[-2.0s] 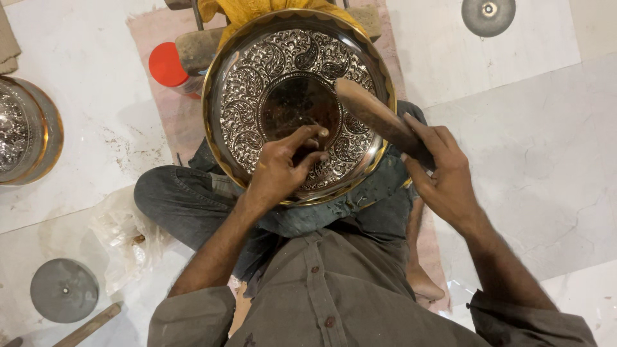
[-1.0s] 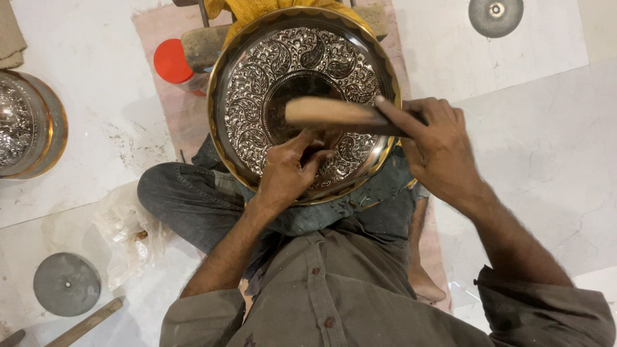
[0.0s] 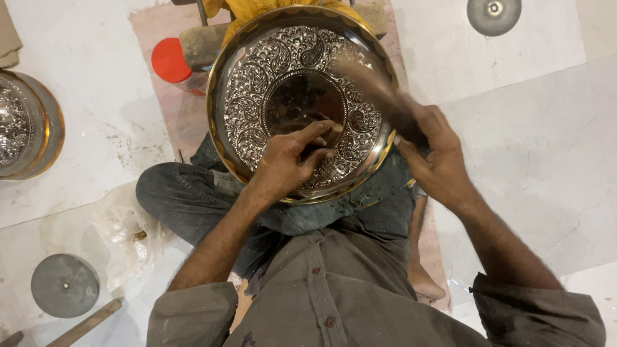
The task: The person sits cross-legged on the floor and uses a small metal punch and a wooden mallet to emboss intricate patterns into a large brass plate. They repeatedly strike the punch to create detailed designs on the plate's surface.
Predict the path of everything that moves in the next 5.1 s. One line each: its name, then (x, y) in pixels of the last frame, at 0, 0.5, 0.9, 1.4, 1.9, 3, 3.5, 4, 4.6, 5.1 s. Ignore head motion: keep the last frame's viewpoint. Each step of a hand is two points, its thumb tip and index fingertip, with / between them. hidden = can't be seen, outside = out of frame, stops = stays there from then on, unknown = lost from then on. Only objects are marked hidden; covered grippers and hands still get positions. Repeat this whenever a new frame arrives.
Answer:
wooden mallet stick: (384, 100) (386, 103) (363, 120) (368, 108) (314, 81) (306, 103) (302, 79) (301, 101) (302, 107) (284, 91)
small metal punch: (333, 132) (334, 132) (330, 137) (296, 141) (296, 143) (303, 141) (302, 138) (302, 137) (299, 143) (299, 141)
left hand: (328, 153)/(334, 122) (329, 154)/(335, 122) (330, 154)/(334, 127) (315, 150)/(303, 137) (312, 151)/(299, 137) (309, 155)/(298, 135) (308, 155)/(298, 133) (309, 155)/(301, 133) (310, 155)/(297, 133) (310, 156)/(298, 137)
right hand: (399, 141)/(404, 93) (406, 142)/(408, 92) (408, 147)/(389, 111) (401, 140)/(402, 103) (367, 100)/(367, 80) (362, 105)/(343, 86) (339, 108)/(331, 88) (355, 110)/(340, 98) (363, 109)/(348, 87) (325, 115)/(317, 90)

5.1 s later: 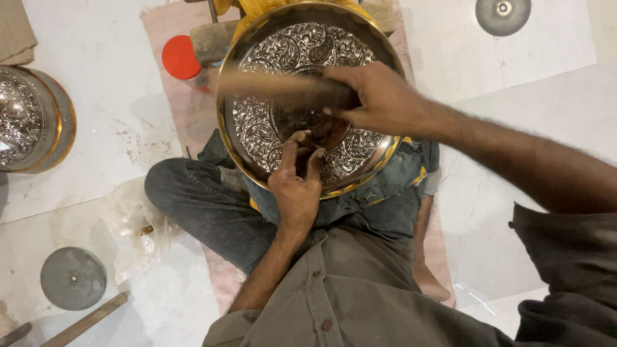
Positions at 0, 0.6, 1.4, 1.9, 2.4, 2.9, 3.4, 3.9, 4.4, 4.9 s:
wooden mallet stick: (291, 89) (295, 126) (291, 123) (334, 84) (366, 107) (401, 100) (417, 109) (441, 105) (404, 126) (393, 122)
small metal punch: (305, 139) hidden hidden (320, 134) (341, 137) (345, 136) (347, 136) (348, 137) (340, 132) (342, 133)
left hand: (316, 154)/(304, 135) (320, 154)/(312, 141) (322, 155)/(316, 142) (328, 151)/(325, 123) (335, 156)/(345, 127) (337, 157)/(348, 130) (340, 158)/(352, 131) (339, 160)/(353, 132) (338, 153)/(348, 122) (337, 152)/(346, 124)
right hand: (332, 113)/(324, 88) (357, 113)/(330, 95) (350, 108)/(327, 95) (371, 127)/(377, 99) (397, 149)/(404, 131) (403, 151)/(409, 117) (408, 156)/(414, 140) (414, 154)/(422, 149) (415, 170)/(427, 159) (416, 157)/(425, 138)

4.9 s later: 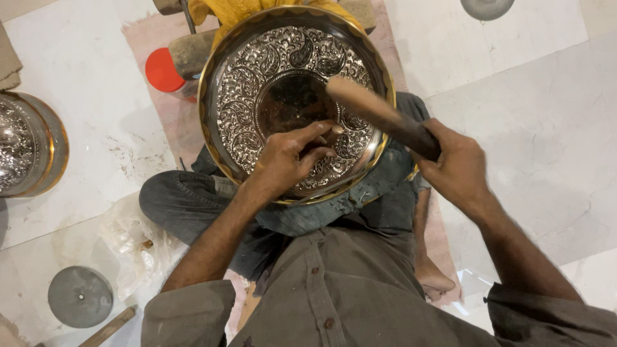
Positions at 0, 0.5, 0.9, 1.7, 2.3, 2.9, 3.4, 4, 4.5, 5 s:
wooden mallet stick: (385, 117) (370, 125) (396, 109) (385, 129) (462, 103) (420, 136) (424, 174) (457, 185) (421, 183) (395, 177)
small metal punch: (334, 132) (331, 136) (338, 132) (337, 136) (344, 136) (335, 142) (360, 163) (359, 163) (360, 164) (353, 163)
left hand: (330, 151)/(336, 123) (329, 152)/(335, 122) (332, 153)/(338, 122) (335, 154)/(343, 128) (333, 156)/(348, 128) (333, 161)/(345, 134) (338, 167)/(368, 161) stops
right hand: (410, 150)/(418, 130) (412, 148)/(413, 133) (408, 144)/(412, 124) (417, 151)/(425, 140) (416, 146)/(423, 141) (409, 169)/(418, 164) (407, 189)/(419, 190) (417, 190)/(421, 193) (409, 195)/(418, 191) (409, 200)/(416, 189)

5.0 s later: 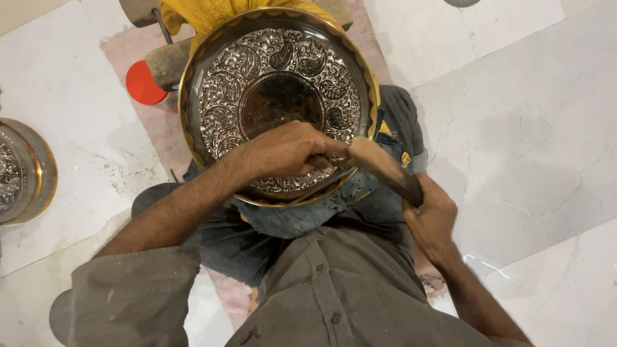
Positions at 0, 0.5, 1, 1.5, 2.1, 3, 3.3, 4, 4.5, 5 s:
wooden mallet stick: (388, 170) (419, 155) (430, 107) (382, 105) (352, 101) (372, 100) (375, 98) (365, 107) (389, 94) (401, 119)
small metal punch: (344, 160) (302, 107) (271, 131) (308, 129) (304, 132) (307, 128) (310, 125) (308, 133) (314, 129) (332, 130)
left hand: (329, 170)/(355, 155) (303, 124)/(312, 91) (280, 149)/(275, 118) (315, 148)/(309, 119) (313, 144)/(306, 122) (317, 143)/(311, 117) (317, 143)/(316, 114) (311, 147)/(307, 120) (314, 151)/(313, 121) (329, 150)/(338, 121)
right hand: (403, 191)/(409, 181) (397, 186)/(405, 180) (410, 161)/(417, 150) (413, 142)/(412, 97) (406, 108)/(375, 84) (427, 106)/(398, 82) (432, 113)/(409, 80) (414, 112)/(385, 87) (418, 119)/(402, 78) (417, 152)/(419, 115)

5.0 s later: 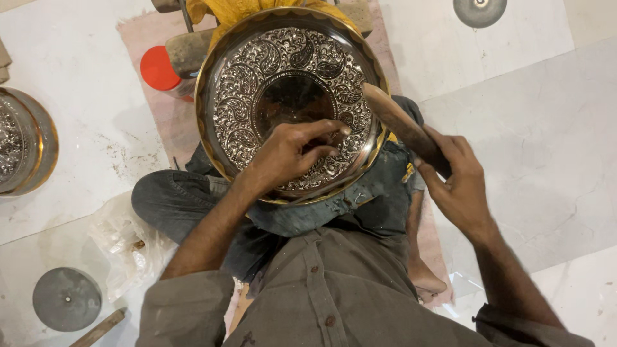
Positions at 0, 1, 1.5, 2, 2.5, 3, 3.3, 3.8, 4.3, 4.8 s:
wooden mallet stick: (408, 130) (423, 175) (419, 188) (408, 187) (400, 187) (413, 183) (428, 175) (406, 174) (421, 171) (400, 153)
small metal punch: (340, 134) (358, 170) (362, 167) (361, 168) (361, 169) (359, 158) (358, 156) (359, 156) (351, 131) (327, 152)
left hand: (335, 153)/(347, 126) (340, 174)/(369, 170) (345, 174)/(370, 165) (343, 175)/(364, 163) (343, 175)/(365, 165) (341, 170)/(364, 158) (341, 163)/(367, 152) (343, 164)/(369, 153) (340, 148)/(362, 128) (315, 170)/(334, 145)
right hand: (421, 164)/(427, 128) (412, 198)/(433, 168) (411, 210)/(431, 182) (413, 212)/(418, 190) (411, 215)/(423, 185) (402, 212)/(422, 181) (412, 202)/(434, 172) (419, 200)/(429, 171) (405, 202)/(423, 171) (396, 190)/(409, 154)

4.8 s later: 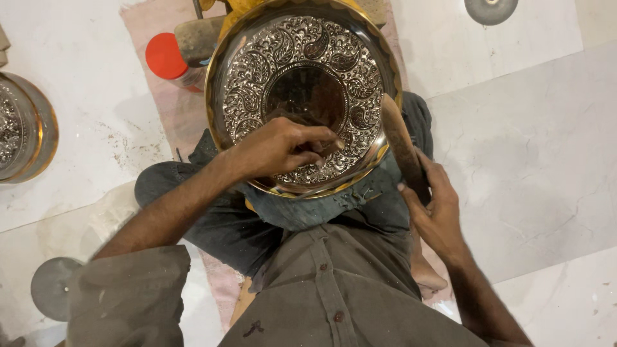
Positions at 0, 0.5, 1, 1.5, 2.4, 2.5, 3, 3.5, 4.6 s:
wooden mallet stick: (406, 149) (399, 176) (402, 173) (419, 173) (394, 176) (441, 188) (410, 156) (391, 109) (404, 107)
small metal punch: (334, 147) (343, 155) (345, 154) (347, 155) (345, 156) (347, 157) (319, 132) (315, 126) (322, 125)
left hand: (320, 164)/(341, 140) (323, 160)/(352, 154) (325, 164)/(354, 153) (325, 158)/(352, 150) (320, 159)/(354, 153) (321, 157)/(357, 153) (311, 154)/(323, 128) (312, 148)/(317, 119) (317, 146)/(323, 120)
right hand: (401, 187)/(415, 151) (402, 204)/(419, 169) (406, 199)/(418, 169) (407, 201)/(425, 171) (408, 209)/(415, 179) (415, 206)/(441, 180) (413, 200)/(422, 156) (414, 158)/(421, 109) (406, 158)/(416, 112)

